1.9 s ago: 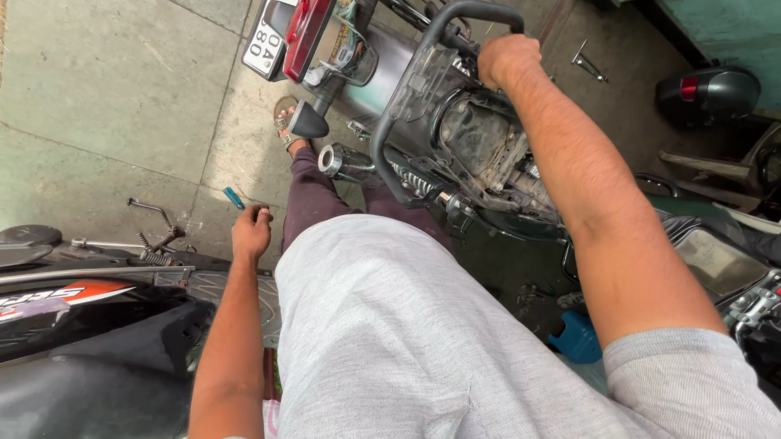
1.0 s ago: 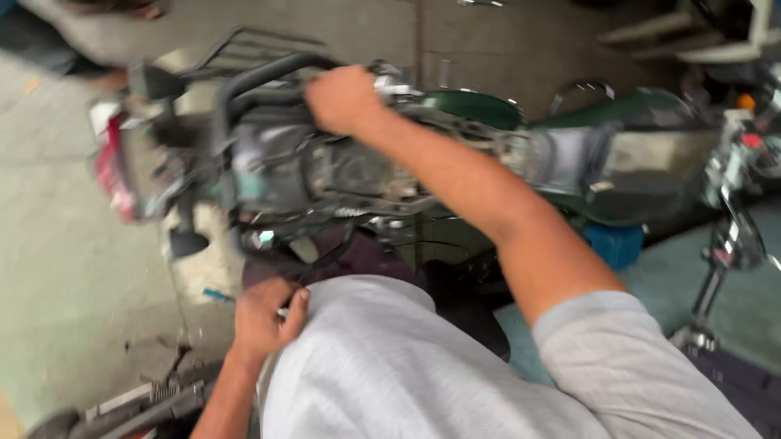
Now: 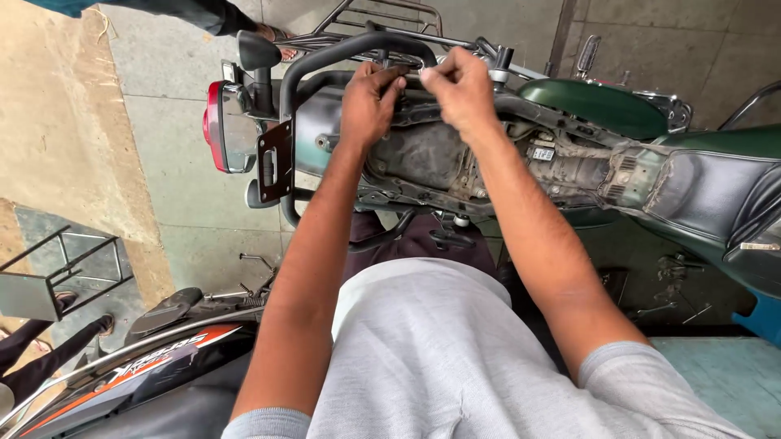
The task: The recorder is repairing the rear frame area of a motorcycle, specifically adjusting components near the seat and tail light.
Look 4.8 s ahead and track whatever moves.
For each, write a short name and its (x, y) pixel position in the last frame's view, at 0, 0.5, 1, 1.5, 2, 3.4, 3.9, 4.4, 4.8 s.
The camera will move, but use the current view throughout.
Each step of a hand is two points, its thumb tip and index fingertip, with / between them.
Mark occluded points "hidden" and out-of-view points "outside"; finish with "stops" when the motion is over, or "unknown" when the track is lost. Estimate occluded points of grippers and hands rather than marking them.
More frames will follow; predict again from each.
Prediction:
left hand: (402, 82)/(401, 69) (400, 78)/(392, 79) (399, 83)/(394, 81) (396, 86)/(396, 76) (398, 91)/(391, 91) (405, 80)/(399, 80) stops
right hand: (422, 74)/(435, 78) (438, 66)/(444, 65) (399, 76)/(405, 74) (388, 79)/(396, 76) (375, 88)/(388, 84) (452, 71)/(460, 75) (419, 68)/(437, 70) (437, 65)/(450, 68) (428, 57)/(443, 60)

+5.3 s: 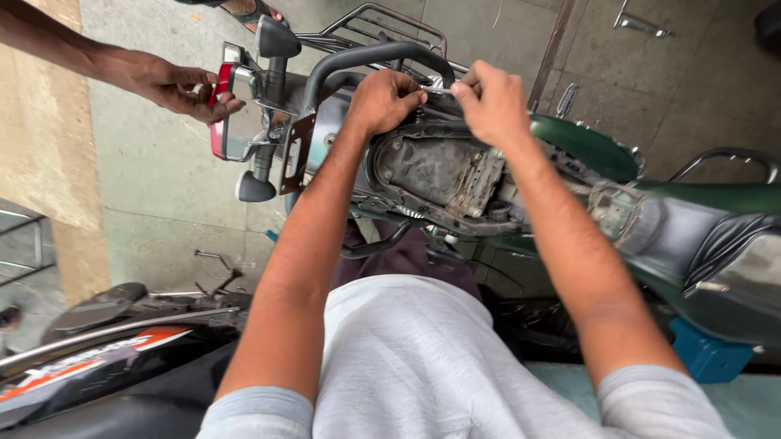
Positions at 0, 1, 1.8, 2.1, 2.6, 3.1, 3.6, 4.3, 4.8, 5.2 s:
right hand: (453, 87)/(466, 87) (443, 91)/(457, 91) (437, 86)/(461, 88) (442, 91)/(460, 92) (456, 89)/(467, 93) (441, 80)/(462, 86) (460, 90)/(472, 93) (436, 83)/(455, 90) (452, 87)/(464, 91) (458, 82)/(470, 90)

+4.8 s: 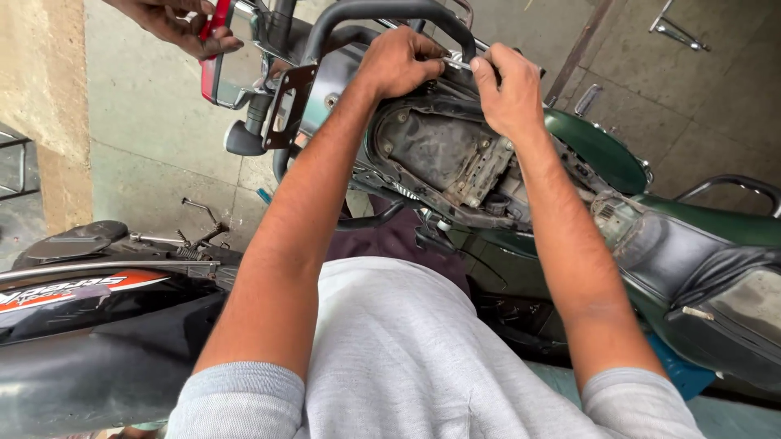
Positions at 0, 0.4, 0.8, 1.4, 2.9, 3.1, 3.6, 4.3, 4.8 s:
small silver wrench: (458, 63) (460, 67) (458, 60) (454, 68) (464, 68) (458, 70) (438, 68) (452, 67) (442, 65)
left hand: (440, 72)/(441, 58) (440, 71)/(433, 64) (438, 65)/(434, 60) (438, 71)/(436, 65) (435, 69)/(429, 65) (434, 71)/(426, 65) stops
right hand: (476, 62)/(487, 69) (481, 58)/(493, 70) (481, 51)/(493, 62) (472, 64)/(486, 71) (476, 61)/(487, 68) (473, 67)/(482, 76) (451, 58)/(471, 74) (472, 66)/(479, 77) (455, 64)/(472, 81)

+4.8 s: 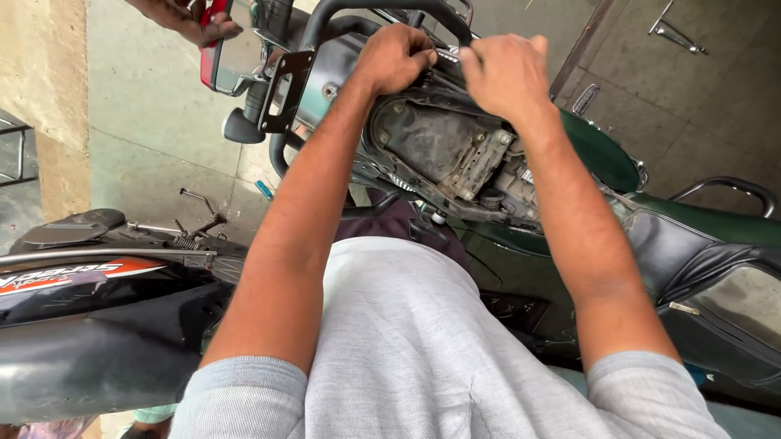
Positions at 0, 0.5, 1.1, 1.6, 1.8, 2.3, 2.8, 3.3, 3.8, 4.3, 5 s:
right hand: (462, 53)/(478, 71) (474, 57)/(482, 69) (465, 57)/(478, 74) (472, 48)/(483, 53) (474, 48)/(486, 57) (460, 44)/(478, 59) (480, 61)/(485, 70) (469, 54)/(486, 66) (471, 58)/(480, 71) (466, 42)/(484, 57) (480, 50)/(491, 57)

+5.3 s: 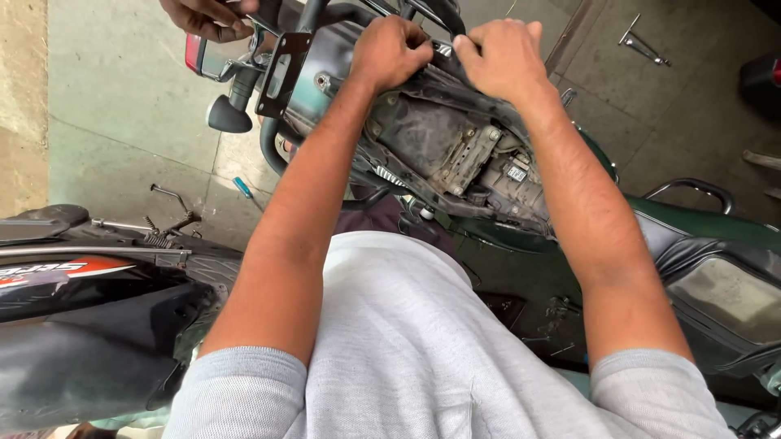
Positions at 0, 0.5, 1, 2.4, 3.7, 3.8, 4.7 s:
small silver wrench: (443, 44) hidden hidden (453, 49) hidden hidden (461, 36)
left hand: (427, 47)/(421, 42) (430, 53)/(420, 47) (432, 57)/(425, 35) (378, 41)/(371, 43) (433, 42)/(438, 32) (433, 48)/(431, 37) (439, 38)/(437, 29)
right hand: (457, 37)/(474, 56) (443, 39)/(459, 46) (426, 42)/(429, 33) (465, 51)/(473, 58) (436, 34)/(452, 29) (431, 31)/(444, 23) (483, 39)/(489, 51)

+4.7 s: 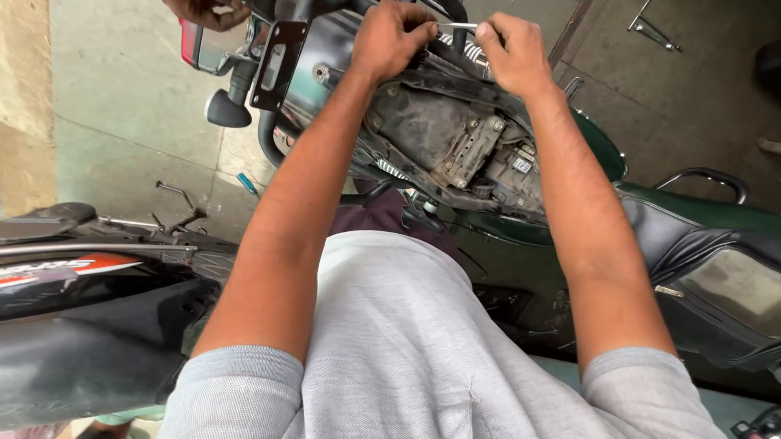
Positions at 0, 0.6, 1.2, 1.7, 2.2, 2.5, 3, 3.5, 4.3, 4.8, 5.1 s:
small silver wrench: (459, 26) (459, 31) (459, 36) (450, 35) (451, 34) (453, 35) hidden hidden (461, 39) (458, 38) (467, 43)
left hand: (436, 28)/(433, 19) (431, 34)/(419, 26) (437, 43)/(431, 31) (436, 39)/(430, 31) (434, 41)/(429, 31) (435, 41)/(427, 33) (427, 39)/(417, 27) (427, 47)/(428, 37) (435, 45)/(433, 34) (434, 46)/(432, 34) (442, 41)/(440, 26)
right hand: (481, 28)/(488, 40) (411, 9)/(432, 9) (472, 30)/(484, 48) (472, 24)/(488, 35) (470, 33)/(483, 50) (478, 34)/(483, 49) unknown

